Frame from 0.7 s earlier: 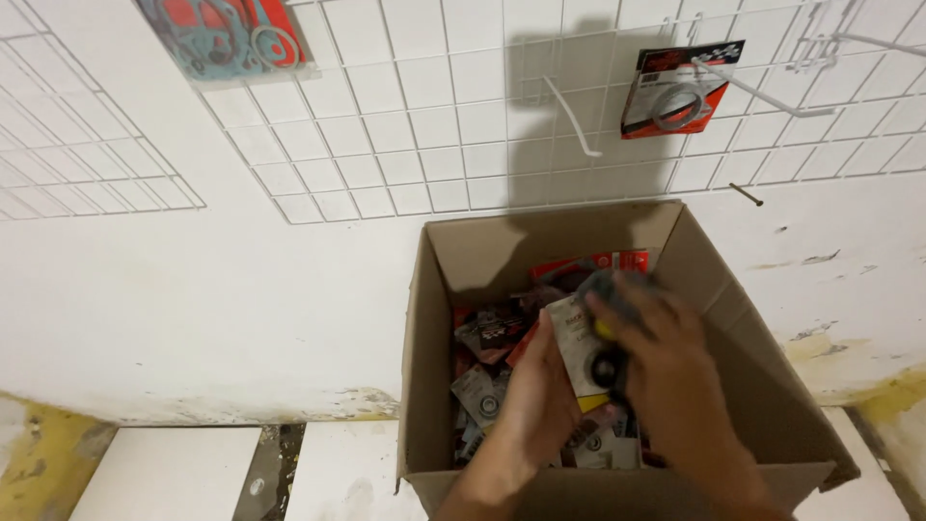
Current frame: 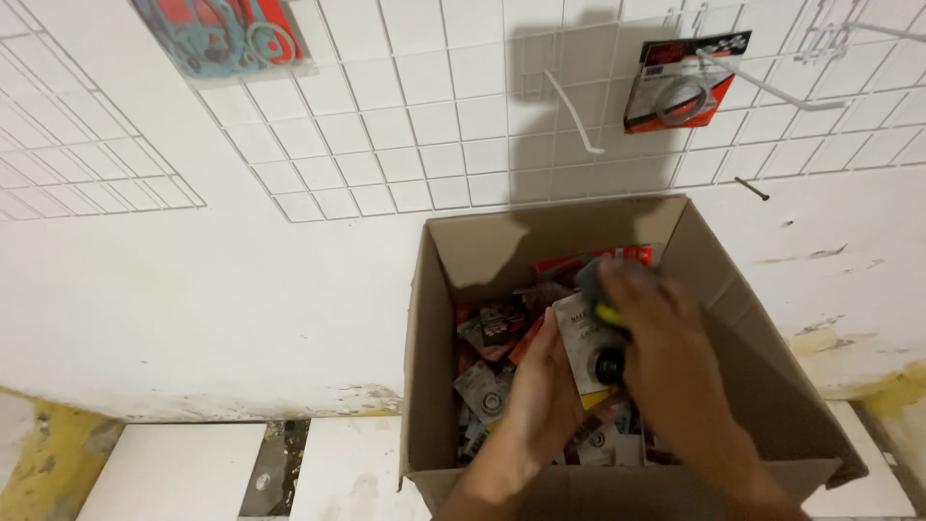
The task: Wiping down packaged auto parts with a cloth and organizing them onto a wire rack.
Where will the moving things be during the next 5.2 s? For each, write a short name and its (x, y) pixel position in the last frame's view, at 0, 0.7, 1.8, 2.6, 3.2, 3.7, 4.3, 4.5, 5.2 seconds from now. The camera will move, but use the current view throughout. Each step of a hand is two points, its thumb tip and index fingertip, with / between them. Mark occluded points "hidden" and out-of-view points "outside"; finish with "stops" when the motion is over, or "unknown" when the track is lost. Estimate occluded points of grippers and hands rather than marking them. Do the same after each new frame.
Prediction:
white and yellow carded bearing pack: (586, 349) (583, 346) (576, 320) (561, 329) (568, 342) (583, 355) (578, 353) (575, 353) (580, 345)
grey and yellow cloth: (608, 301) (622, 315) (576, 350) (633, 366) (599, 348) (604, 305) (611, 312) (604, 317) (614, 317)
left hand: (549, 310)/(607, 306) (534, 313)/(590, 312) (541, 320)/(595, 313) (499, 311)/(578, 286) (536, 314)/(599, 307) (548, 315)/(597, 306) (546, 318)/(604, 315) (545, 318)/(602, 308) (536, 316)/(594, 309)
right hand: (632, 346)/(603, 272) (635, 374)/(599, 302) (608, 409)/(562, 351) (672, 421)/(611, 371) (631, 388)/(583, 350) (630, 356)/(583, 299) (634, 363)/(587, 302) (619, 370)/(579, 309) (636, 369)/(602, 285)

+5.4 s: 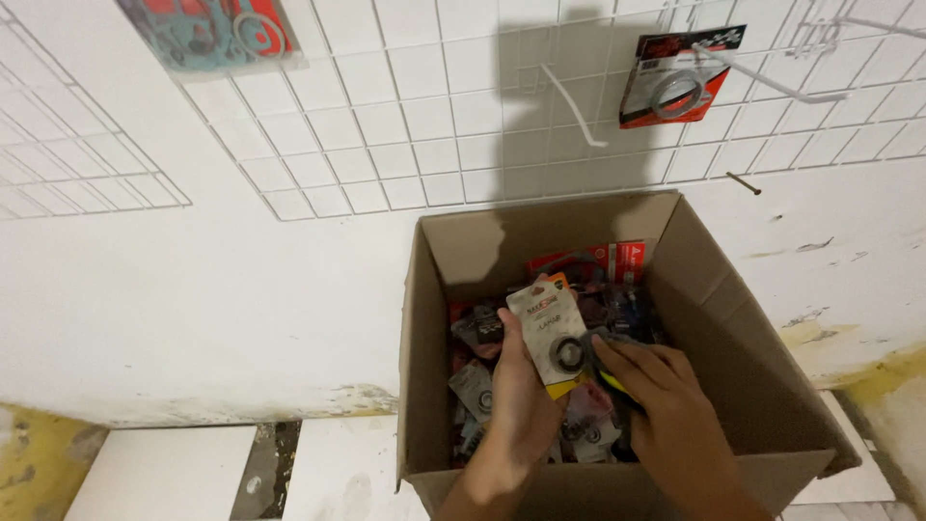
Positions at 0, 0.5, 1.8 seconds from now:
white and yellow carded bearing pack: (553, 334) (549, 332) (566, 359)
grey and yellow cloth: (613, 365) (611, 373) (577, 322)
left hand: (500, 315)/(561, 292) (492, 317)/(553, 297) (536, 320)/(578, 294)
right hand: (640, 417)/(595, 340) (629, 427)/(594, 360) (606, 377)/(556, 313)

